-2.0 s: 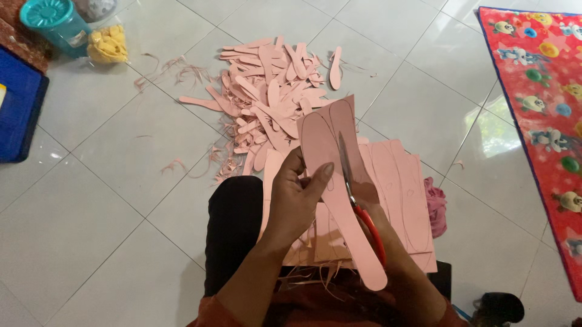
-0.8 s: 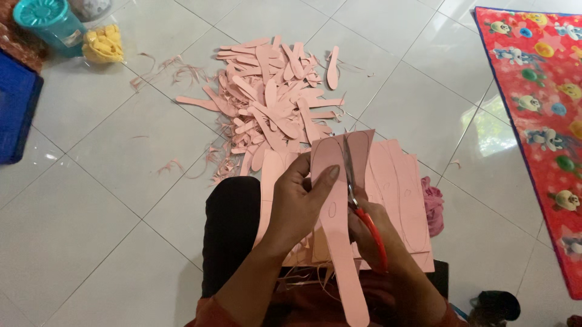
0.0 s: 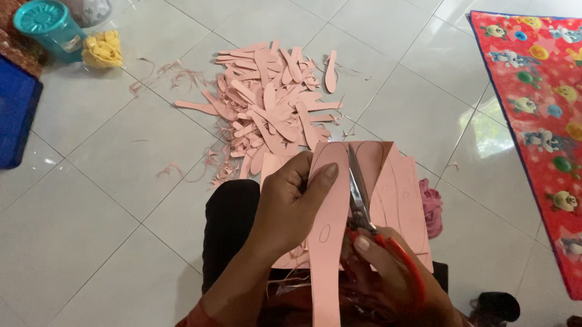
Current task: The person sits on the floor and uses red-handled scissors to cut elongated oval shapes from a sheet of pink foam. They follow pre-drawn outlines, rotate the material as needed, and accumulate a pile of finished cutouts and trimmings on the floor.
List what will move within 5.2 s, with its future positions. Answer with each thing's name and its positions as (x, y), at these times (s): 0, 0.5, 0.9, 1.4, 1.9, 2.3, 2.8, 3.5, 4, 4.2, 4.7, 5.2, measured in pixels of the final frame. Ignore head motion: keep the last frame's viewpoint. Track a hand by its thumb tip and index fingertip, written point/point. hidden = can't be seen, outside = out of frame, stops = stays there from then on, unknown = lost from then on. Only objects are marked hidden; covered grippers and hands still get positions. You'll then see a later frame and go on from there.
red-handled scissors: (366, 225) (344, 188) (333, 187) (326, 189) (326, 192) (330, 191) (327, 188) (308, 199) (340, 194) (331, 198) (334, 195) (333, 204)
pink foam oval cutout: (325, 238) (321, 221) (313, 219) (306, 226) (301, 228) (308, 229) (297, 230) (298, 243) (304, 219) (305, 218) (307, 224) (310, 231)
pink foam strip with drawn outline: (370, 182) (342, 216) (331, 240) (325, 243) (289, 225) stops
left hand: (329, 169)/(321, 187) (320, 161)/(317, 170) (313, 162)/(311, 175) (309, 173)/(311, 175) (308, 173)/(308, 182) (301, 181)/(306, 192) (288, 184)/(285, 195) (290, 187)/(285, 198) (304, 165)/(303, 157) (308, 158)/(309, 153) (315, 156)/(317, 155) (316, 165)/(317, 166)
right hand: (356, 222)/(349, 242) (345, 183)/(329, 207) (334, 184)/(328, 214) (326, 185)/(327, 216) (323, 188)/(320, 215) (324, 189)/(323, 213) (324, 185)/(317, 209) (302, 203)/(302, 217) (330, 207)/(324, 198) (328, 214)/(316, 202) (328, 207)/(315, 194) (328, 211)/(318, 212)

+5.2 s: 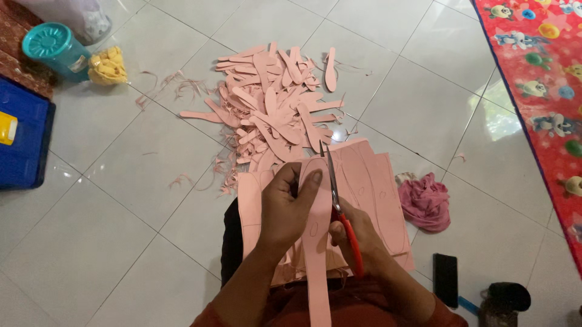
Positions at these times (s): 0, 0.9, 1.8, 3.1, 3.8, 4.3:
red-handled scissors: (337, 209) (344, 194) (346, 198) (340, 199) (337, 204) (341, 204)
pink foam oval cutout: (316, 238) (299, 237) (277, 232) (242, 155) (245, 131) (263, 132)
left hand: (318, 174)/(319, 174) (323, 172)/(325, 173) (311, 170)/(318, 168) (307, 163)/(309, 163) (307, 162)/(298, 160) (316, 170)/(310, 165)
right hand: (333, 219)/(324, 216) (346, 211)/(334, 209) (349, 207)/(334, 214) (336, 206)/(328, 212) (330, 211)/(332, 219) (335, 213)/(340, 222)

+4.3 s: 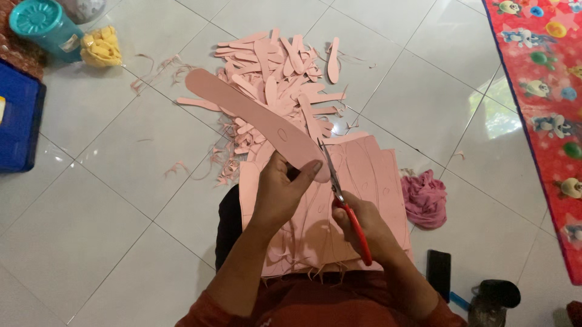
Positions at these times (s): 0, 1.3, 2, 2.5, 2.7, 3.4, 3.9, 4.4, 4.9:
red-handled scissors: (340, 199) (341, 196) (347, 189) (365, 182) (358, 183) (349, 190) (326, 178) (328, 170) (332, 168)
pink foam oval cutout: (264, 123) (286, 120) (294, 120) (282, 117) stops
pink foam strip with drawn outline: (299, 223) (299, 223) (299, 223) (299, 223) (316, 223) (312, 216) (332, 222) (331, 219) (340, 221)
left hand: (317, 164)/(310, 158) (323, 174)/(317, 164) (327, 171)/(321, 161) (334, 192)/(316, 169) (338, 214)/(324, 177) (310, 173)/(315, 158) (320, 180)/(308, 148) (324, 178)/(312, 150) (313, 163)/(299, 135)
right hand: (334, 207)/(338, 216) (334, 203)/(334, 214) (341, 194)/(339, 208) (356, 186)/(354, 198) (349, 187)/(348, 198) (335, 201)/(325, 200) (325, 218)/(318, 199) (324, 212)/(323, 196) (329, 195)/(324, 193)

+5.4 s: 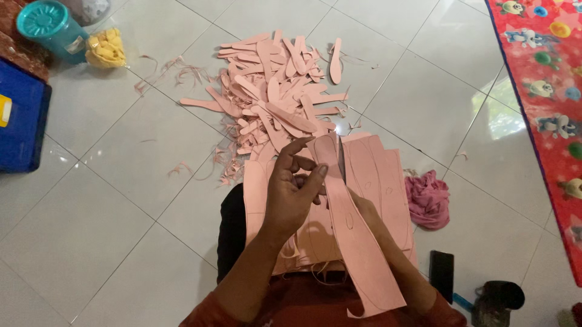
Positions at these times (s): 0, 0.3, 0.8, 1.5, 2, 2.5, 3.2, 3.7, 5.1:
red-handled scissors: (342, 163) (341, 162) (347, 187) (346, 170) (351, 168) (354, 171) (356, 168) (356, 172) (352, 178)
pink foam strip with drawn outline: (351, 227) (353, 225) (344, 224) (337, 218) (319, 223) (311, 228) (278, 211) (275, 212) (246, 152)
left hand: (324, 169)/(310, 140) (324, 169)/(310, 140) (326, 152)/(322, 144) (326, 140)/(322, 134) (327, 144)/(325, 135) (329, 151)/(328, 144) (326, 146)/(325, 136) (325, 149)/(326, 139) (329, 145)/(335, 145)
right hand: (335, 201)/(331, 183) (338, 206)/(334, 193) (335, 199)/(331, 180) (341, 177)/(333, 168) (343, 179)/(340, 180) (345, 183)/(343, 180) (346, 186)/(339, 171) (348, 184)/(346, 183) (350, 184)/(331, 177)

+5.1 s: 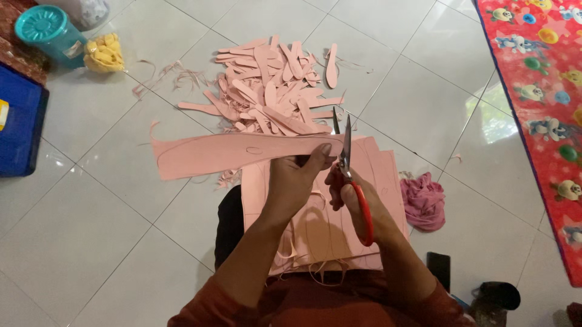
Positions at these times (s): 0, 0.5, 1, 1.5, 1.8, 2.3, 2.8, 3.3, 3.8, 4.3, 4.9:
red-handled scissors: (348, 179) (344, 180) (341, 184) (339, 182) (341, 183) (343, 182) (345, 186) (344, 185) (347, 189) (348, 192) (353, 193)
pink foam strip with drawn outline: (244, 151) (243, 103) (261, 86) (278, 81) (283, 84) (287, 85) (297, 93) (295, 96) (302, 106) (303, 110) (317, 122)
left hand: (325, 146)/(331, 147) (316, 143)/(309, 137) (311, 140)/(295, 120) (318, 146)/(305, 124) (322, 150)/(310, 127) (323, 148)/(311, 126) (322, 148)/(314, 133) (322, 147)/(315, 132) (319, 142)/(314, 127) (323, 147)/(318, 134) (330, 158)/(327, 146)
right hand: (346, 185)/(328, 179) (340, 191)/(336, 195) (338, 195)/(342, 206) (334, 194)/(332, 199) (334, 192)/(333, 196) (336, 188)/(344, 206) (334, 196)/(334, 194) (334, 191)/(338, 203) (335, 196)/(333, 190) (336, 195)/(337, 190) (335, 195)/(331, 173)

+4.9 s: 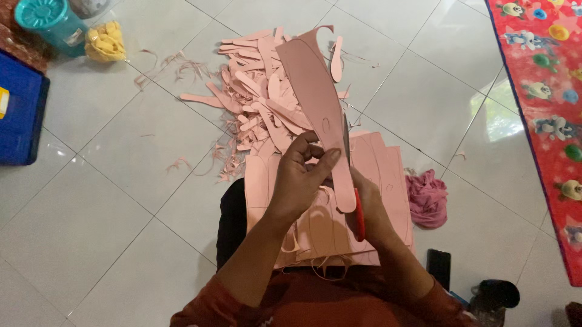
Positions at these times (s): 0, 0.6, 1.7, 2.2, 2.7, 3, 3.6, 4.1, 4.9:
pink foam strip with drawn outline: (322, 116) (326, 123) (322, 160) (326, 167) (328, 174) (329, 179) (330, 188) (330, 195) (322, 201)
left hand: (334, 153)/(331, 141) (337, 157)/(333, 145) (324, 145)/(319, 138) (329, 151)/(326, 139) (320, 144)/(315, 124) (323, 149)/(319, 130) (327, 155)/(324, 136) (331, 164)/(329, 146) (329, 170)/(331, 149)
right hand: (337, 191)/(334, 168) (335, 186)/(332, 164) (340, 191)/(333, 183) (339, 190)/(332, 181) (341, 189)/(333, 174) (345, 189)/(339, 186) (342, 189)/(339, 186) stops

